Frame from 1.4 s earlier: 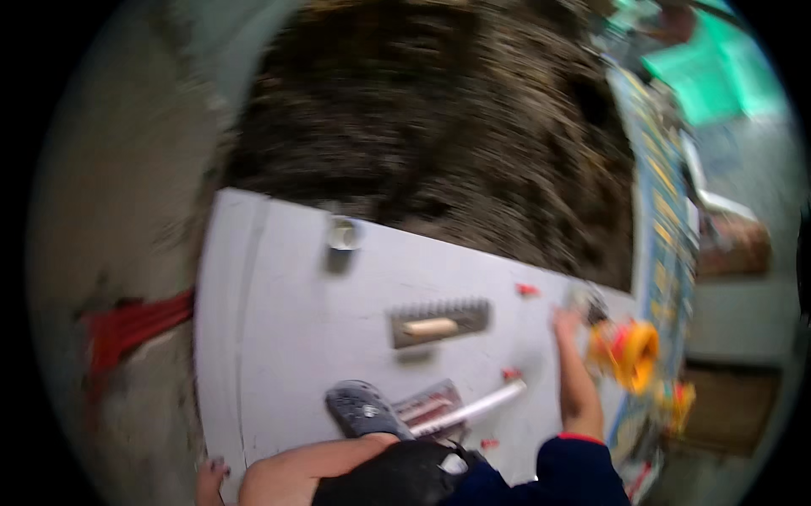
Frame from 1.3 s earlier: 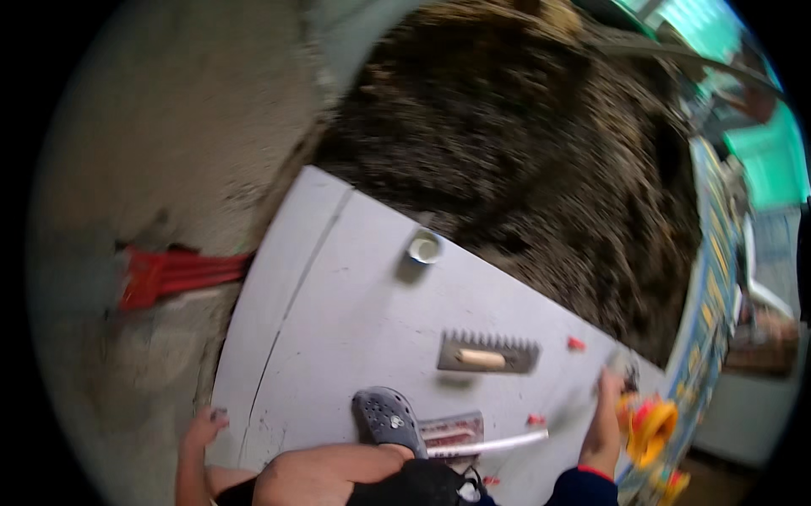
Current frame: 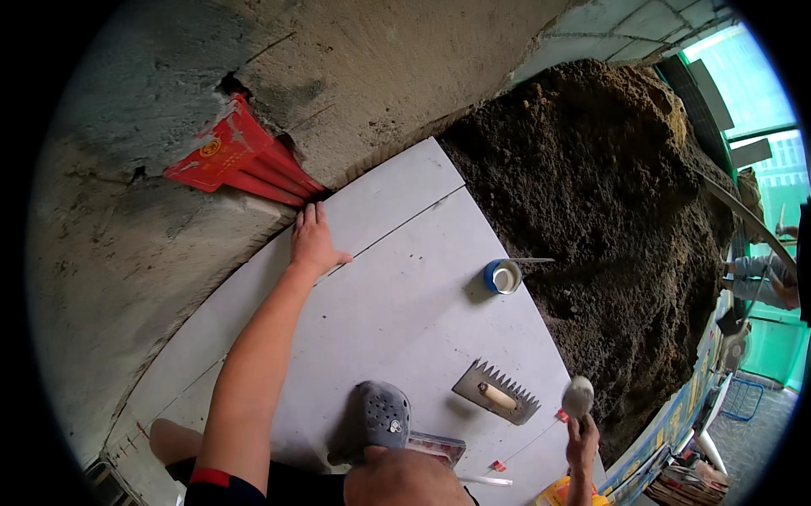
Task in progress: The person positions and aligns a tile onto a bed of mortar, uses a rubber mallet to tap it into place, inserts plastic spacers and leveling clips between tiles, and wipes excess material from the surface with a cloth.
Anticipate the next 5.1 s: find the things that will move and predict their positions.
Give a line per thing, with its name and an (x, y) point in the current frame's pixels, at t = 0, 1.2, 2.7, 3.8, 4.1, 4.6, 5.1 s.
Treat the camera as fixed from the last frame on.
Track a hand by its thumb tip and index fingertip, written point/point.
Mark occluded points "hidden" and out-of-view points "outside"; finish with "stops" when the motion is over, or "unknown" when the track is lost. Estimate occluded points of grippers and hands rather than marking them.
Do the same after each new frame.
white-headed rubber mallet: (579, 410) (381, 221) (205, 353) (180, 379) (168, 381) (171, 400) (175, 391)
left hand: (347, 259)/(317, 203) (339, 267)/(314, 207) (164, 372)/(153, 362) (163, 375)/(152, 362) (156, 376)/(145, 369) stops
right hand: (574, 420)/(572, 418) (387, 252)/(387, 224) (216, 369)/(211, 351) (188, 391)/(182, 377) (175, 395)/(173, 381) (177, 411)/(175, 400) (176, 396)/(183, 398)

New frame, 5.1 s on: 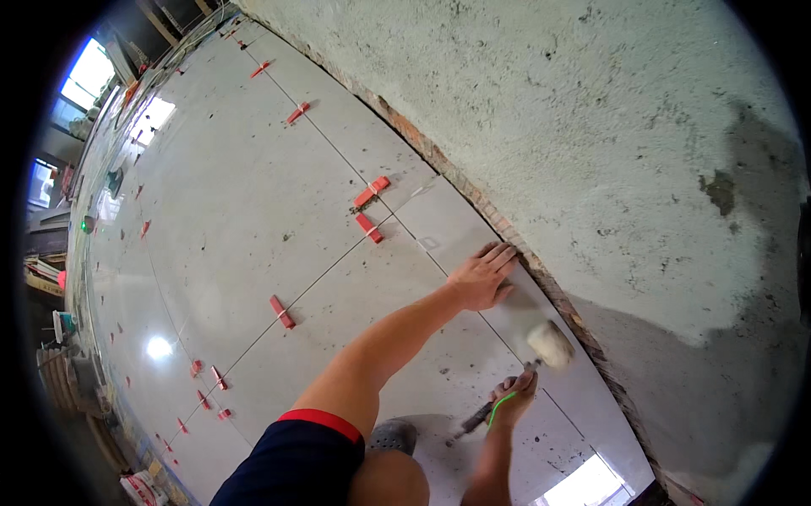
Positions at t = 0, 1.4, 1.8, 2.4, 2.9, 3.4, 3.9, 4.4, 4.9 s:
white-headed rubber mallet: (532, 366) (494, 278) (487, 268) (487, 287) (488, 289) (546, 379) (543, 368) (597, 457) (566, 427)
left hand: (509, 290)/(515, 259) (537, 325)/(545, 291) (535, 328)/(544, 291) (536, 330)/(544, 292) (538, 331)/(544, 293) (514, 330)/(516, 290) (499, 329)/(505, 282) (485, 312)/(496, 264) (564, 369)/(572, 340)
right hand: (528, 370)/(520, 372) (494, 306)/(500, 287) (494, 300)/(499, 281) (494, 312)/(496, 290) (492, 318)/(493, 300) (537, 392)/(549, 381) (539, 386)/(548, 367) (594, 472)/(598, 459) (560, 438)/(562, 428)

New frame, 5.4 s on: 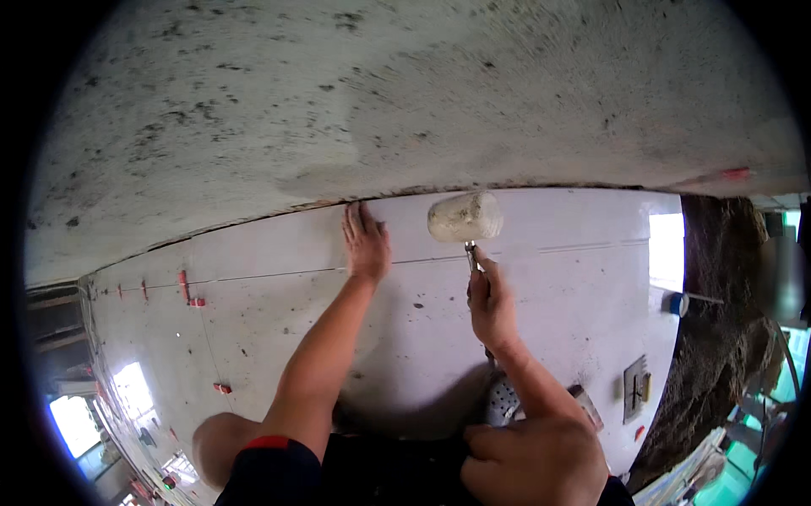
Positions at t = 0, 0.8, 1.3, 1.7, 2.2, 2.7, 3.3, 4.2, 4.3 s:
white-headed rubber mallet: (470, 247) (558, 251) (565, 243) (503, 235) (551, 236) (635, 233) (666, 224) (509, 241) (501, 242)
left hand: (382, 226)/(360, 204) (444, 242)/(426, 203) (440, 252)/(422, 203) (437, 254)/(419, 204) (429, 252)/(414, 202) (418, 249)/(410, 198) (408, 252)/(402, 199) (406, 254)/(403, 219) (398, 255)/(394, 223)
right hand: (473, 278)/(475, 254) (551, 274)/(555, 256) (556, 262)/(559, 246) (504, 271)/(507, 241) (552, 260)/(553, 242) (635, 242)/(637, 231) (664, 232)/(664, 225) (524, 267)/(521, 245) (520, 266)/(517, 243)

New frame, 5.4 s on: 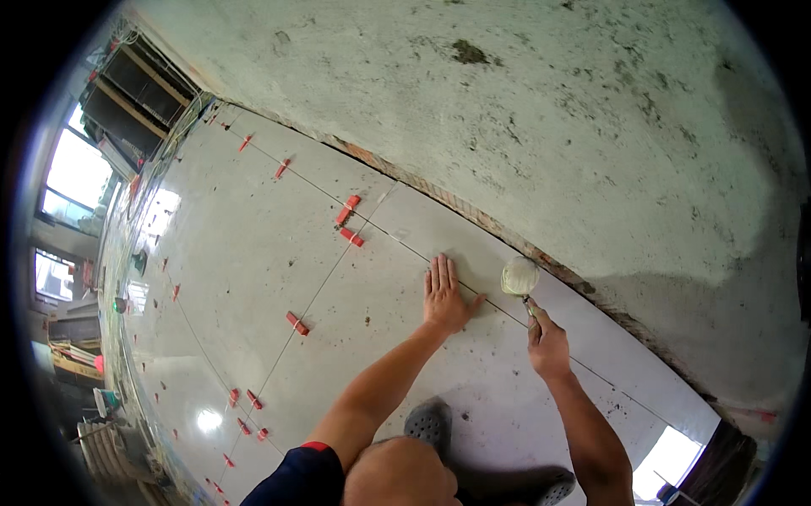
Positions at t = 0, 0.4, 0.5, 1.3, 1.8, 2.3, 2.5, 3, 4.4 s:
white-headed rubber mallet: (526, 299) (495, 287) (494, 280) (450, 235) (456, 249) (495, 284) (488, 281) (483, 279) (486, 261)
left hand: (480, 295)/(447, 260) (467, 296)/(440, 260) (463, 294)/(440, 260) (412, 235)/(380, 213) (412, 237)/(380, 214) (447, 289)/(428, 253) (449, 290)/(428, 252) (444, 290)/(423, 254) (422, 218)/(403, 188)
right hand: (533, 323)/(533, 304) (503, 307)/(501, 286) (501, 304)/(498, 287) (458, 258)/(456, 241) (465, 271)/(464, 258) (499, 309)/(499, 290) (492, 302)/(492, 283) (491, 300)/(489, 284) (493, 282)/(491, 267)

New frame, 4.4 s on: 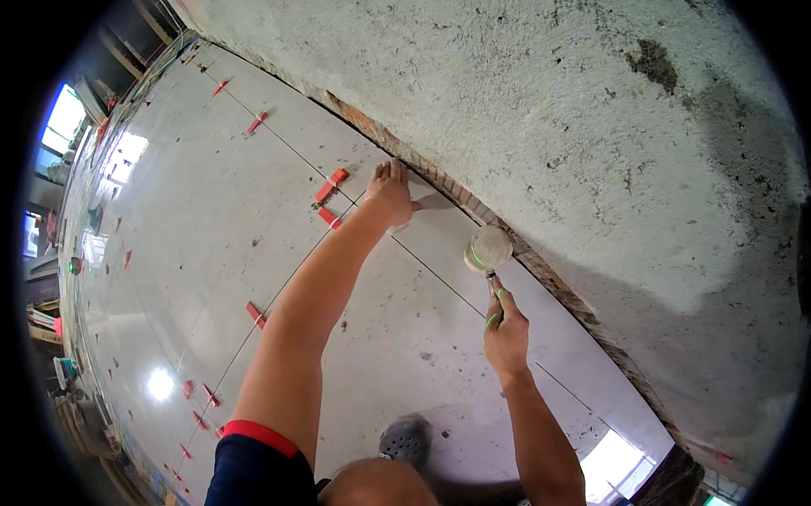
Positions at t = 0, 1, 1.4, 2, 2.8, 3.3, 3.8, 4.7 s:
white-headed rubber mallet: (490, 273) (628, 473) (611, 470) (623, 418) (615, 483) stops
left hand: (416, 205)/(399, 167) (494, 326)/(524, 305) (557, 381)/(561, 364) (540, 367)/(547, 344) (614, 428)/(628, 415) (615, 432)/(626, 416) unknown
right hand: (497, 301)/(497, 282) (633, 488)/(629, 479) (618, 484)/(614, 475) (614, 442)/(621, 425) (641, 484)/(642, 479) (644, 462)/(646, 456) (649, 465)/(651, 457) (608, 485)/(603, 487)

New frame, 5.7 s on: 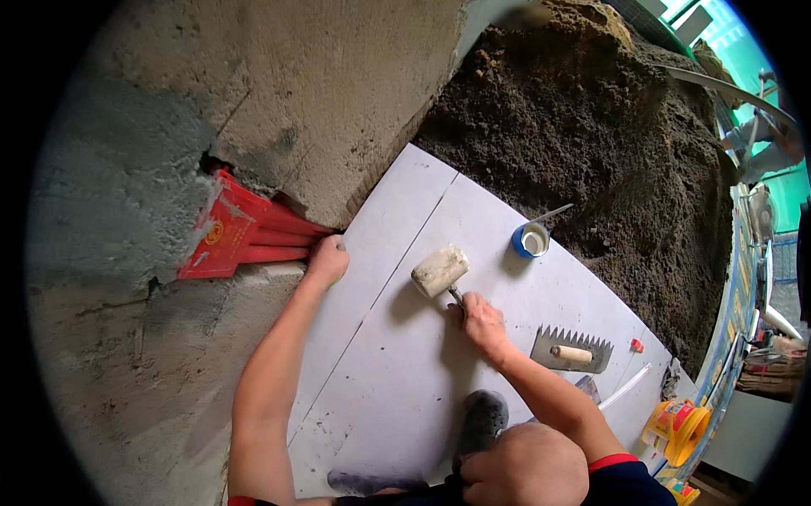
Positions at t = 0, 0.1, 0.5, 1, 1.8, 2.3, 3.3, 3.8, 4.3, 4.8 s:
yellow plastic bucket of wedges: (678, 430) (678, 430) (678, 430) (678, 430) (680, 426) (672, 438) (657, 431) stops
red plastic leveling wedge: hidden hidden hidden hidden hidden hidden (668, 448) (550, 343) (408, 183) (434, 191)
red plastic leveling wedge: hidden hidden hidden hidden hidden hidden hidden (563, 374) (566, 293) (539, 268)
left hand: (339, 255)/(339, 254) (339, 252)/(340, 252) (344, 239)/(345, 237) (347, 220)/(348, 222) (374, 225)/(364, 223) (353, 206)/(340, 206) (383, 267)/(380, 247) (559, 356)/(552, 355) (398, 187)/(396, 184) (422, 188)/(428, 179)
right hand: (456, 308)/(468, 307) (453, 303)/(465, 302) (493, 346)/(505, 332) (571, 449)/(581, 445) (668, 440)/(677, 439) (655, 440)/(655, 440) (660, 456)/(662, 450) (561, 383)/(553, 366) (564, 301)/(563, 294) (541, 275)/(544, 265)

